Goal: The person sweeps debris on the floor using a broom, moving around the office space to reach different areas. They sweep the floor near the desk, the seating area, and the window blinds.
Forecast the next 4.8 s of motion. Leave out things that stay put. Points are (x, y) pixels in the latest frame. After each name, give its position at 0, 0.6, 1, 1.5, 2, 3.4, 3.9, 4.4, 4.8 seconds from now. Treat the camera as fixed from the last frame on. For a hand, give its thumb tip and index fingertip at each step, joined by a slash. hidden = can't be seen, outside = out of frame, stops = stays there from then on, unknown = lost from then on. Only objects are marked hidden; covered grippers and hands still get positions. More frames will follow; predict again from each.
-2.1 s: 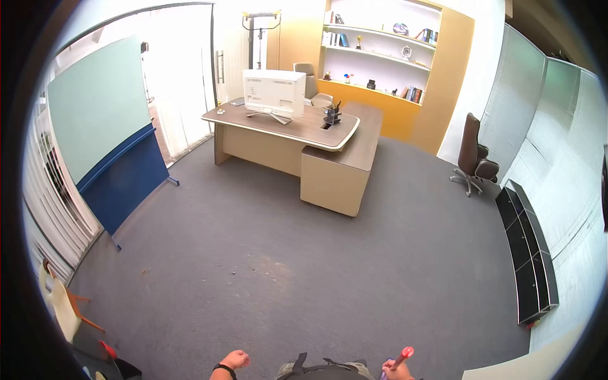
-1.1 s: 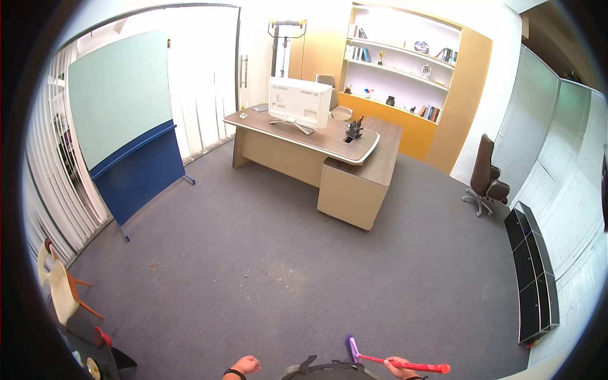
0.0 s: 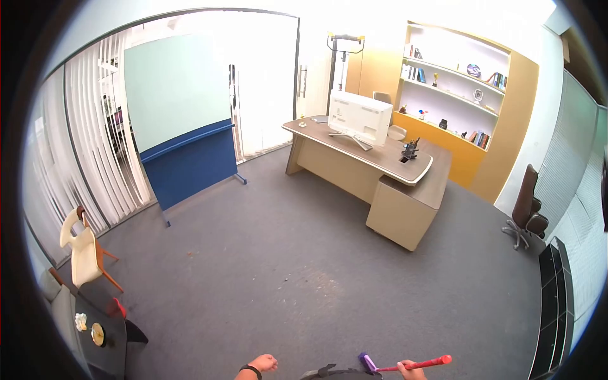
broom with red handle and purple head: (396, 368) (394, 369) (395, 372) (388, 367) (381, 365) (380, 256) (387, 258) (330, 240) (340, 251)
left hand: (276, 361)/(276, 364) (275, 365)/(275, 368) (277, 365)/(278, 368) (330, 332)/(328, 330) (397, 367)/(412, 354) (409, 257)/(398, 253) (385, 239)/(375, 251) (341, 215)/(326, 230) (330, 229)/(323, 244)
right hand: (398, 364)/(400, 364) (394, 367)/(396, 367) (393, 369)/(396, 369) (381, 365)/(384, 364) (376, 364)/(377, 363) (358, 275)/(363, 279) (376, 278)/(382, 281) (310, 265)/(317, 269) (334, 276)/(341, 278)

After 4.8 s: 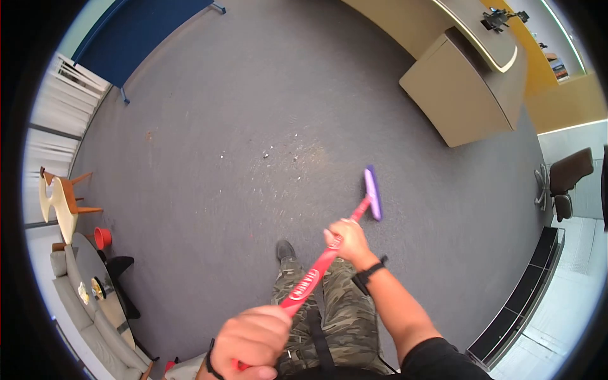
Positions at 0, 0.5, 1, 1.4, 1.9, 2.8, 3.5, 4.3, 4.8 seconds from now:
broom with red handle and purple head: (340, 237) (273, 213) (212, 196) (285, 240) (231, 226) (323, 267) (343, 266) (327, 267) hidden
left hand: outside/(260, 367) outside/(134, 373) (104, 351)/(125, 349) (140, 320)/(158, 332) unknown
right hand: (324, 233)/(336, 239) (261, 219)/(274, 223) (212, 214)/(216, 210) (287, 243)/(300, 249) (213, 229)/(226, 236) (308, 256)/(320, 263) (319, 260)/(328, 262) (303, 264)/(308, 267) unknown

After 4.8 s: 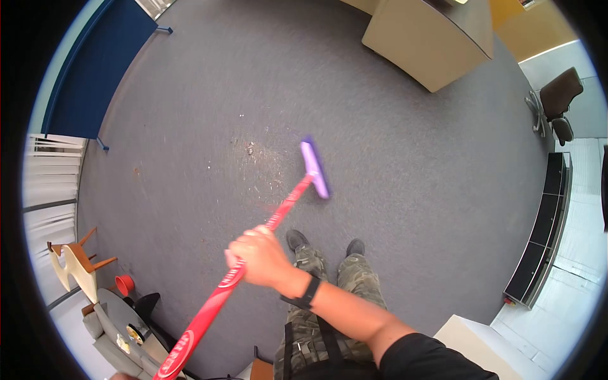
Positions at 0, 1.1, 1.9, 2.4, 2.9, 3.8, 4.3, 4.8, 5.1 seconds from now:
broom with red handle and purple head: hidden (245, 271) (215, 276) (253, 333) outside (284, 372) outside outside outside

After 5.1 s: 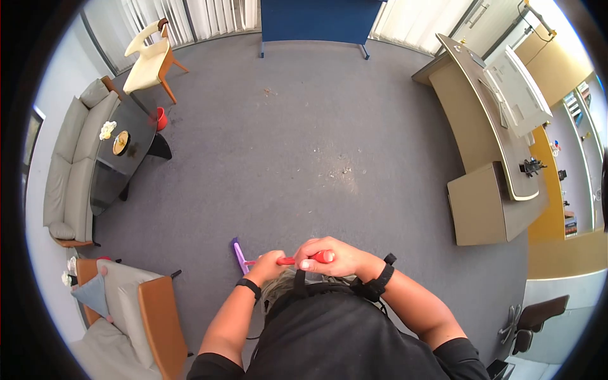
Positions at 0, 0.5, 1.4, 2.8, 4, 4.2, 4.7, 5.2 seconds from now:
broom with red handle and purple head: (274, 261) (327, 258) (362, 185) (374, 161) (380, 142) (373, 165) (377, 150) (377, 153)
left hand: (288, 264)/(281, 264) (323, 264)/(318, 268) (364, 193)/(362, 203) (378, 176)/(374, 187) (384, 154)/(380, 163) (378, 178)/(374, 187) (383, 162)/(377, 171) (382, 162)/(378, 170)
right hand: (302, 267)/(303, 268) (372, 236)/(370, 240) (413, 146)/(410, 146) (429, 119)/(429, 122) (440, 108)/(442, 116) (427, 123)/(428, 126) (441, 119)/(441, 124) (433, 136)/(433, 131)

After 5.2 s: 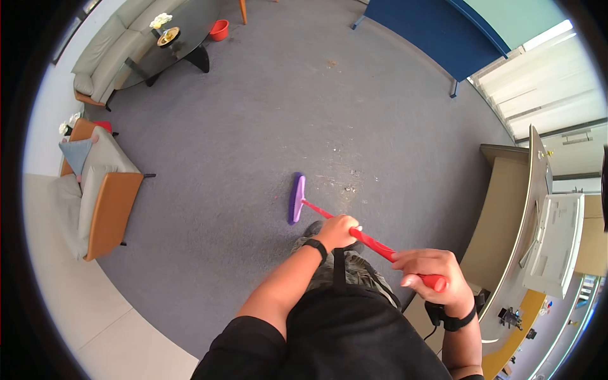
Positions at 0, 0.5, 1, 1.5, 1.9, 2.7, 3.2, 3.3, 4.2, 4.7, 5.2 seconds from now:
broom with red handle and purple head: (345, 227) (407, 259) (389, 266) (320, 217) (299, 215) (303, 217) (305, 221) (302, 220) (281, 192) (289, 198) (297, 180)
left hand: (359, 228)/(348, 232) (346, 244)/(347, 231) (227, 276)/(227, 277) (171, 238)/(173, 241) (181, 237)/(184, 240) (183, 237)/(186, 241) (179, 237)/(182, 240) (180, 236)/(182, 239) (175, 234)/(177, 238) (176, 224)/(179, 227) (180, 202)/(181, 204)
right hand: (397, 286)/(405, 278) (438, 333)/(452, 316) (425, 272)/(429, 280) (411, 188)/(405, 212) (393, 183)/(385, 206) (405, 193)/(397, 214) (411, 210)/(401, 228) (411, 208)/(401, 226) (358, 142)/(356, 164) (372, 151)/(368, 173) (325, 152)/(322, 173)

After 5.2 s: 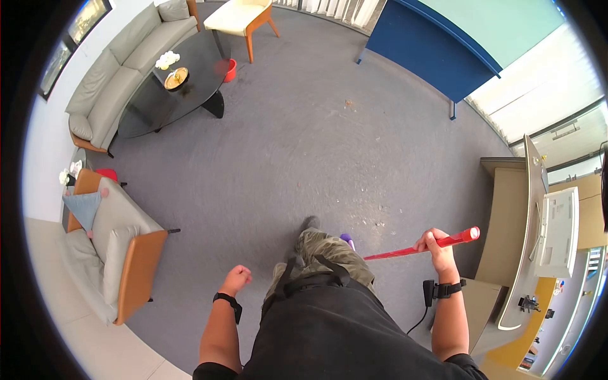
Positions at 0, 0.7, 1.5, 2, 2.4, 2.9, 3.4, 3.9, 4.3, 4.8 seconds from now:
broom with red handle and purple head: (407, 252) (373, 160) (398, 184) (435, 200) (369, 138) (406, 115) (406, 109) (378, 70) (393, 81) (424, 68)
left hand: (247, 271)/(249, 273) (371, 185)/(362, 180) (378, 205)/(367, 204) (416, 221)/(406, 217) (351, 163)/(342, 160) (396, 150)/(386, 147) (397, 144)/(391, 142) (365, 102)/(356, 99) (380, 106)/(373, 104) (411, 95)/(402, 92)
right hand: (427, 230)/(423, 244) (440, 162)/(426, 171) (465, 212)/(458, 222) (495, 232)/(483, 240) (414, 151)/(413, 155) (459, 100)/(457, 115) (435, 80)/(437, 91) (426, 59)/(423, 69) (426, 71)/(425, 75) (470, 58)/(465, 68)

